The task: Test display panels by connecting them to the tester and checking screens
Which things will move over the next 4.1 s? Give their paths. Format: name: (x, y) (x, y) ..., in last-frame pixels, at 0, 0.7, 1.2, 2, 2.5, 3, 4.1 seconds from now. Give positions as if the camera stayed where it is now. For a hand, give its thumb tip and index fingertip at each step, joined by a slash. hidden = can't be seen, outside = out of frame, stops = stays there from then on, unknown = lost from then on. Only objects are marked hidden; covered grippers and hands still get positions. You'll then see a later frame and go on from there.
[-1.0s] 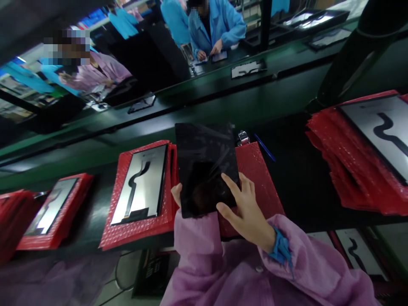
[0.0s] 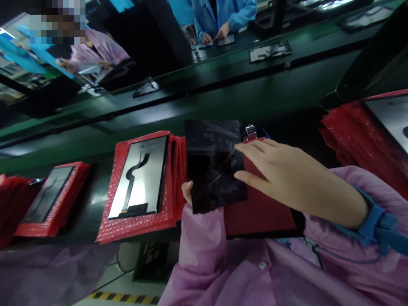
display panel with ribbon cable: (215, 165) (215, 180) (234, 183) (233, 183) (235, 181) (235, 183) (251, 176)
left hand: (190, 177)/(203, 163) (193, 183)/(207, 179) (218, 201)/(227, 188) (214, 201)/(213, 188) unknown
right hand: (234, 174)/(235, 153) (226, 149)/(227, 130) (225, 143)/(224, 127) (222, 144)/(223, 127) (221, 145)/(223, 127) (225, 144)/(225, 127) (253, 143)/(248, 134)

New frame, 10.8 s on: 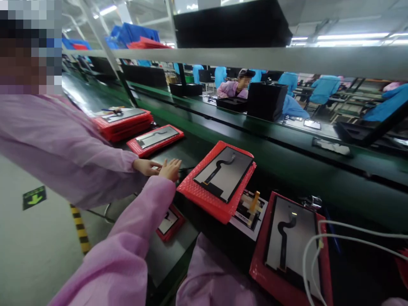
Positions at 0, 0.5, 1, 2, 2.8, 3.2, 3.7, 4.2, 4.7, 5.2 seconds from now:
white charger with cable: hidden hidden outside (362, 249) stops
thin dark flex cable: hidden hidden (238, 195) (261, 233) (257, 173) (256, 177) stops

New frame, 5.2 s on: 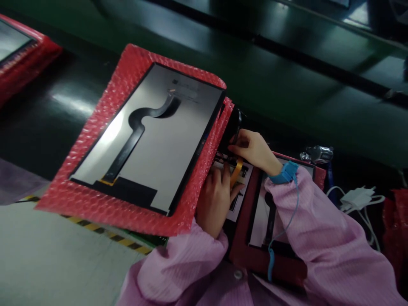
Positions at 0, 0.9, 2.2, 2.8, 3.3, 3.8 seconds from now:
white charger with cable: (358, 199) (358, 199) (358, 199) (354, 195) outside outside
thin dark flex cable: (238, 128) (237, 131) (244, 135) stops
left hand: (241, 183)/(226, 164) (241, 184)/(224, 168) (247, 188)/(226, 163) (244, 226)/(230, 196) (258, 300)/(266, 281) outside
right hand: (229, 148)/(233, 145) (229, 153)/(231, 148) (247, 143)/(246, 143) (344, 194)/(371, 198) outside unknown

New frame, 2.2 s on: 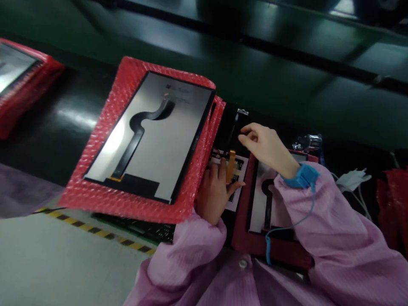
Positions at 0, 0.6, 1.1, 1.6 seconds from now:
white charger with cable: (351, 180) (351, 182) outside outside
left hand: (243, 180)/(222, 158) (240, 209)/(226, 185) (255, 273)/(262, 256) outside
right hand: (239, 137)/(239, 137) (336, 178)/(362, 179) (405, 216)/(395, 209) unknown

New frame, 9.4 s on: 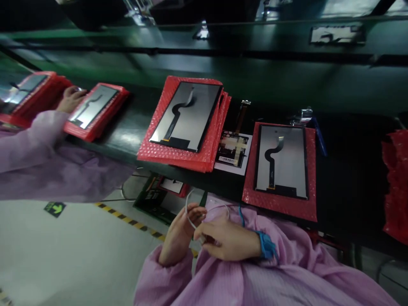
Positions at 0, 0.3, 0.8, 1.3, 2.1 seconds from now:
white charger with cable: (194, 223) (205, 216) (173, 246) (270, 182) (270, 185)
left hand: (184, 212)/(196, 206) (208, 238)/(210, 246) (151, 216)/(149, 241) (192, 195)/(198, 205) (241, 109)/(239, 101)
right hand: (202, 246)/(193, 244) (206, 209)/(202, 210) (189, 261)/(198, 254) (279, 207)/(252, 199) (269, 201)/(262, 179)

